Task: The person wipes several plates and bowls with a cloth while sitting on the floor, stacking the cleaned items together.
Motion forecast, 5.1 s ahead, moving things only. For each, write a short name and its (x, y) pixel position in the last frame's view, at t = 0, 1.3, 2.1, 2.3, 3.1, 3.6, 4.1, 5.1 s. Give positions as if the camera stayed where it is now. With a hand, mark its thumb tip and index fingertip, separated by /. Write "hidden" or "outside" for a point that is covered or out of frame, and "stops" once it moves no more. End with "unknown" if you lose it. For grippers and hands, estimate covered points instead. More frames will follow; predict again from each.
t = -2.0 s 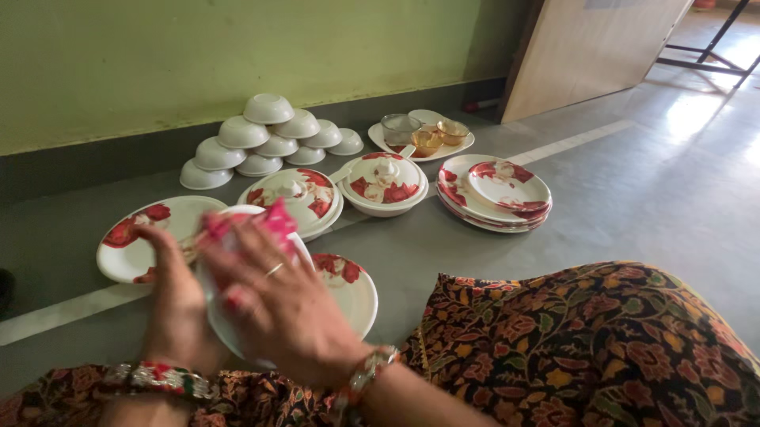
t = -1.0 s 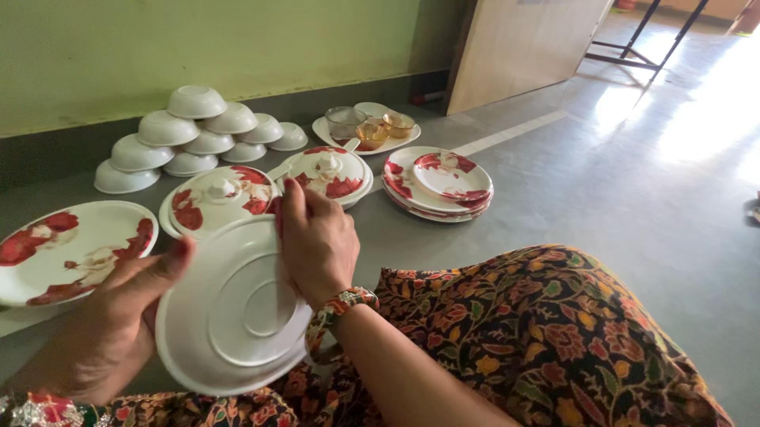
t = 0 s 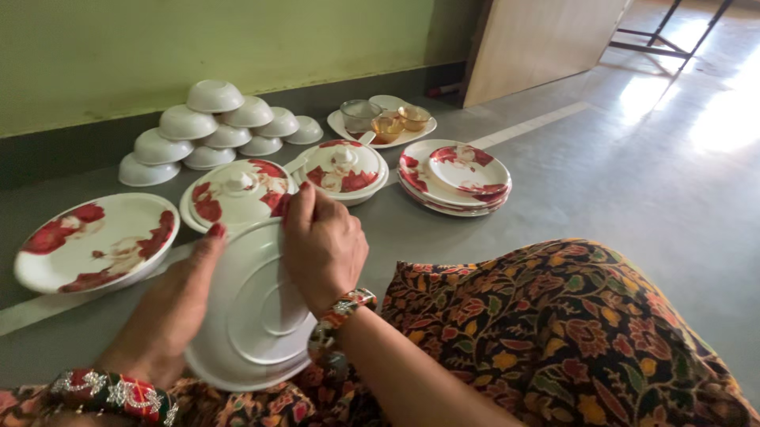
small white plate with red roses: (255, 305) (199, 245) (201, 260) (191, 254) (233, 256) (238, 244) (217, 232) (236, 252)
pink floral cloth: (285, 208) (175, 239) (217, 240) (244, 298) (280, 195) (228, 248) (198, 271) (267, 268)
left hand: (205, 237)/(226, 245) (88, 246)/(157, 229) (188, 245)/(179, 228) (171, 243)/(161, 226) (136, 211)/(203, 238) (126, 224)/(192, 209) (96, 210)/(180, 195) (142, 221)/(204, 210)
right hand: (304, 192)/(297, 218) (152, 330)/(124, 278) (194, 270)/(221, 205) (228, 261)/(261, 246) (240, 185)/(259, 188) (221, 214)/(230, 184) (203, 297)/(174, 262) (246, 252)/(254, 217)

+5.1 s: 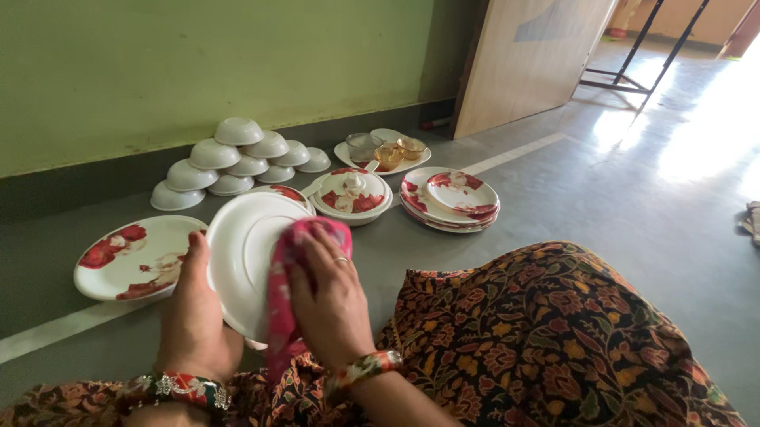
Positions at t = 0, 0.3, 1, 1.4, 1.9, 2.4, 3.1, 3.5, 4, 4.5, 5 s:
small white plate with red roses: (264, 268) (279, 273) (287, 302) (286, 319) (279, 324) (214, 260) (251, 271) (235, 260) (241, 261) (197, 240) (255, 252)
pink floral cloth: (297, 279) (278, 264) (288, 275) (309, 290) (306, 283) (260, 281) (239, 253) (233, 259) (203, 223) (209, 271) (197, 236)
left hand: (189, 241)/(235, 232) (203, 238)/(249, 233) (235, 246)/(237, 238) (231, 278)/(189, 227) (248, 262)/(258, 277) (128, 266)/(167, 254) (125, 254)/(186, 245) (126, 254)/(193, 234) (101, 254)/(180, 219) (91, 254)/(148, 227) (180, 255)/(205, 233)
right hand: (281, 265)/(286, 236) (245, 286)/(243, 252) (292, 260)/(298, 239) (322, 242)/(315, 251) (326, 242)/(324, 238) (249, 340)/(225, 291) (186, 314)/(174, 272) (219, 251)/(253, 207) (152, 258)/(173, 198) (191, 303)/(199, 253) (167, 235)/(179, 194)

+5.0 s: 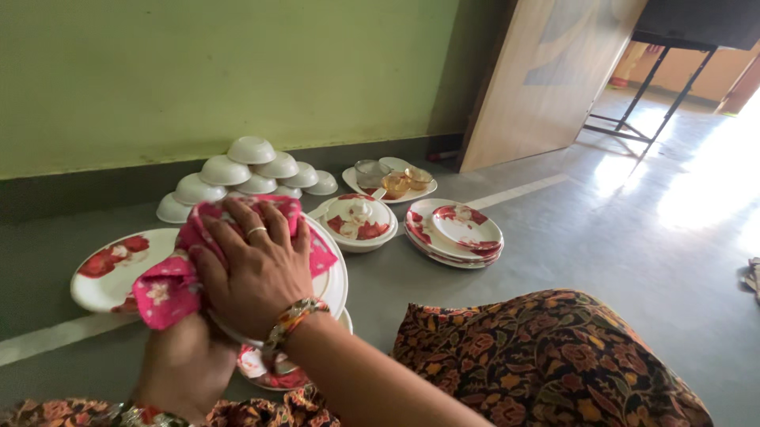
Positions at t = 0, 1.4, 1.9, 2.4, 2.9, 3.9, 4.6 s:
small white plate with red roses: (271, 273) (265, 281) (285, 266) (357, 78) outside outside outside
pink floral cloth: (220, 255) (278, 311) (301, 284) (381, 107) outside outside outside
left hand: (199, 272)/(223, 251) (212, 250)/(254, 251) (233, 242)/(274, 249) outside/(375, 16) outside outside outside
right hand: (193, 253)/(205, 213) (297, 272)/(287, 255) (301, 274)/(286, 250) (383, 107)/(353, 59) outside outside outside

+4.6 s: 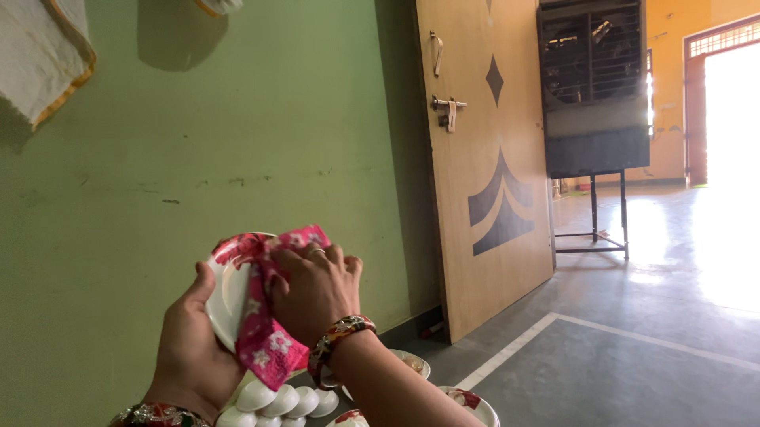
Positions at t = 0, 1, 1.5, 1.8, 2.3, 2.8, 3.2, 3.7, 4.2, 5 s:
small white plate with red roses: (259, 297) (264, 302) (259, 313) (267, 309) (251, 301) (247, 301) (271, 302) (257, 300) (252, 302) (246, 295)
pink floral cloth: (275, 302) (288, 328) (309, 333) (255, 283) (295, 316) (305, 336) (243, 350) (300, 346) (290, 327) (235, 341)
left hand: (195, 266)/(249, 268) (202, 254)/(263, 259) (199, 259)/(257, 264) (193, 261)/(250, 261) (183, 259)/(239, 257) (167, 268)/(226, 257) (188, 268)/(238, 266) (197, 266)/(249, 260) (210, 282)/(246, 273) (173, 267)/(223, 260)
right hand: (275, 275)/(273, 256) (299, 279)/(303, 262) (297, 340)/(287, 308) (253, 319)/(227, 280) (290, 319)/(280, 273) (292, 310)/(269, 286) (236, 324)/(222, 304) (297, 308)/(298, 267) (288, 287)/(281, 250) (230, 343)/(203, 298)

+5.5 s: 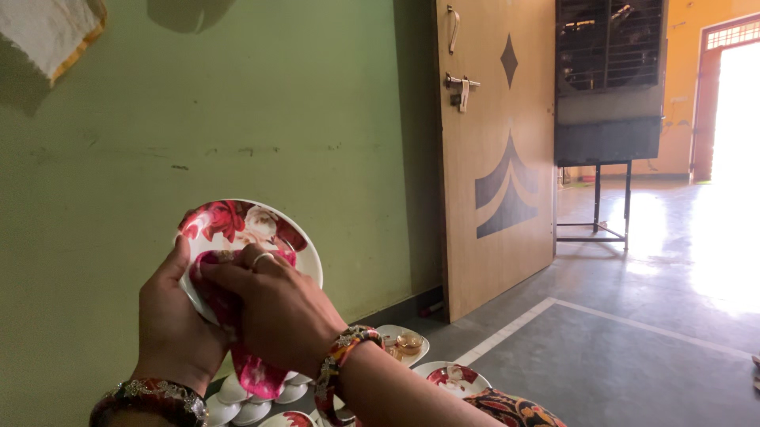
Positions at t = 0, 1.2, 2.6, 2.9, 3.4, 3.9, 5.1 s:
small white plate with red roses: (249, 268) (254, 272) (399, 302) (400, 334) (397, 376) (444, 383) (458, 370)
pink floral cloth: (237, 311) (255, 251) (413, 286) (442, 353) (424, 375) (468, 384) (435, 406)
left hand: (178, 242)/(228, 240) (176, 248)/(231, 238) (365, 274)/(391, 272) (369, 310)/(390, 308) (367, 352)/(385, 352) (421, 389)/(422, 390) (405, 412)/(412, 406)
right hand: (230, 311)/(202, 270) (230, 264)/(217, 230) (392, 320)/(386, 281) (426, 348)/(417, 335) (420, 399)/(410, 387) (469, 394)/(454, 385) (445, 418)/(430, 401)

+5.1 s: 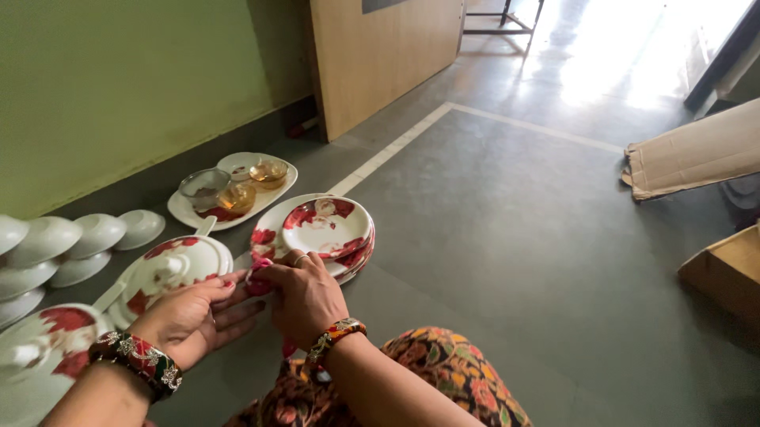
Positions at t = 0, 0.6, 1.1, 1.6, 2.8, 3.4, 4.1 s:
pink floral cloth: (261, 280) (152, 420) outside outside outside outside outside
left hand: (232, 284)/(248, 273) (125, 406)/(147, 389) outside outside outside outside outside
right hand: (276, 294)/(255, 274) outside/(133, 425) outside outside outside outside outside

